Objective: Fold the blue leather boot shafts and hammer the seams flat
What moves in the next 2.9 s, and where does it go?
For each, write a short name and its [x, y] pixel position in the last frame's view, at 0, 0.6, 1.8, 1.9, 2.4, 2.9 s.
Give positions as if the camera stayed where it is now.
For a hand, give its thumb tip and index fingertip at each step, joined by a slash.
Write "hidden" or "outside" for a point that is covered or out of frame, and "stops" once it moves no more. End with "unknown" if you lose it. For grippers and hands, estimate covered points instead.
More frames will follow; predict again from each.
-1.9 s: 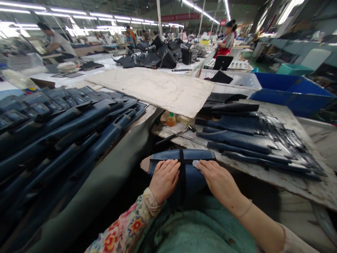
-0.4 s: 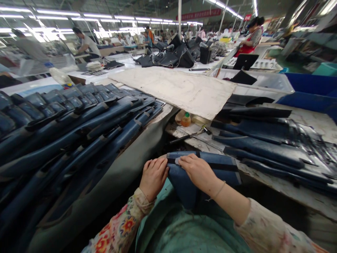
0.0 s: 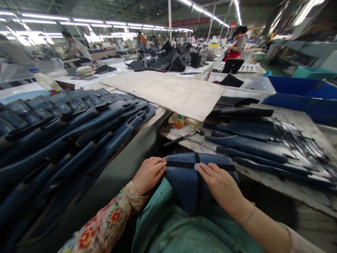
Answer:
small hammer with black grip: [184, 137] [185, 134] [174, 178] [172, 185] [175, 176] [206, 178]
blue leather boot shaft: [199, 177] [196, 175] [193, 177] [193, 178] [192, 177] [192, 175]
small flat grey scraper tool: [198, 167] [202, 175] [200, 179] stops
left hand: [166, 166]/[166, 165] [179, 141]/[177, 138] unknown
right hand: [209, 176]/[196, 168] [210, 185]/[202, 176] [208, 190]/[199, 180] [208, 190]/[199, 180] [212, 192]/[200, 177] [211, 193]/[199, 180]

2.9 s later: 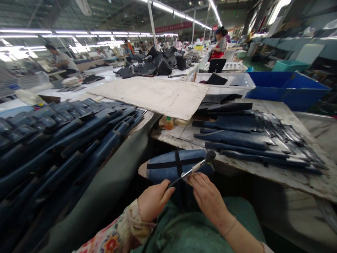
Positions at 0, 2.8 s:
small hammer with black grip: [189, 173] [179, 137]
blue leather boot shaft: [179, 172] outside
left hand: [171, 187]/[171, 190] [185, 153]/[184, 148]
right hand: [197, 186]/[186, 176] outside

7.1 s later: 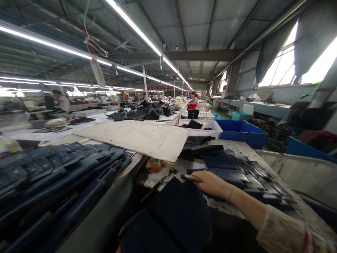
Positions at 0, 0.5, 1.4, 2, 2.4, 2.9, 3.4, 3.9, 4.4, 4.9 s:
blue leather boot shaft: [167, 219] [167, 221] [166, 222] [166, 223] [167, 223] [169, 221] [166, 225] [167, 227] [167, 233] [167, 234]
small flat grey scraper tool: [190, 178] [196, 186] [202, 221] [202, 220] [202, 225] [205, 200] [194, 205] [174, 211] [173, 215] [171, 216]
right hand: [198, 183]/[195, 186] [197, 190]/[192, 188] [206, 224]/[198, 212] [207, 222]/[199, 217] [208, 229]/[199, 215] [211, 210]/[206, 199] [198, 210]/[193, 205] [179, 218]/[174, 211] [177, 222]/[173, 215] [175, 220]/[171, 217]

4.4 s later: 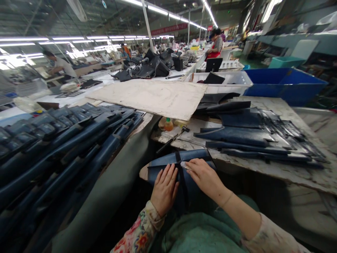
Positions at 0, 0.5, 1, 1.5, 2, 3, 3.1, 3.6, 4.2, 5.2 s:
blue leather boot shaft: [179, 176] [179, 176] [179, 172] [175, 169] [180, 173] [179, 169] stops
small flat grey scraper tool: [184, 164] [183, 165] [180, 164] [176, 160] [181, 161] [162, 165] [161, 165] [157, 166] [149, 168] [175, 164]
left hand: [176, 182]/[178, 170] [176, 173]/[178, 167] [176, 173]/[179, 166] [176, 172]/[178, 165] [177, 175]/[179, 166] [157, 177]/[160, 168] [155, 178]/[159, 168] [151, 179]/[153, 169] [149, 179]/[149, 168] [168, 176]/[170, 163]
right hand: [188, 169]/[184, 164] [186, 168]/[182, 165] [185, 166]/[180, 164] [183, 165]/[176, 161] [186, 165]/[179, 160] [167, 170]/[162, 168] [167, 170]/[161, 168] [162, 172]/[157, 170] [153, 174]/[150, 172] [181, 171]/[174, 166]

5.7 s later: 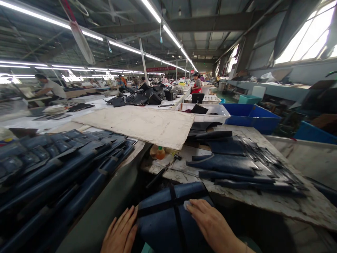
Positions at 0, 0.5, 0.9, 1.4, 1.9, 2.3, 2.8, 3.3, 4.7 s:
small hammer with black grip: [165, 169] [165, 168] [163, 165] [145, 187] [138, 231] [145, 226] [156, 237] [171, 223] hidden
blue leather boot shaft: [175, 213] [175, 207] [174, 206] [175, 216] [178, 223] [178, 223] [177, 222] [176, 220] [173, 216]
small flat grey scraper tool: [187, 205] [189, 205] [186, 205] [187, 211] [192, 216] [192, 217] [193, 217] [193, 219] [193, 215]
left hand: [132, 227]/[137, 210] [156, 181]/[155, 181] [158, 174]/[157, 173] [136, 202]/[136, 200] outside outside outside [149, 250]/[152, 241] unknown
right hand: [196, 214]/[184, 208] [197, 215]/[186, 206] [195, 215]/[185, 206] [198, 221]/[186, 211] [204, 228]/[191, 212] [205, 228]/[193, 213] [208, 229]/[193, 213] [209, 232]/[193, 215] [210, 227]/[193, 210]

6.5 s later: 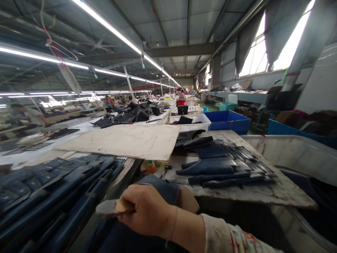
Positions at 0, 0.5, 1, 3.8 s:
blue leather boot shaft: [155, 197] [199, 137] hidden hidden
small flat grey scraper tool: [113, 208] [278, 99] hidden hidden
right hand: [118, 216]/[133, 208] [234, 107]/[231, 113] unknown

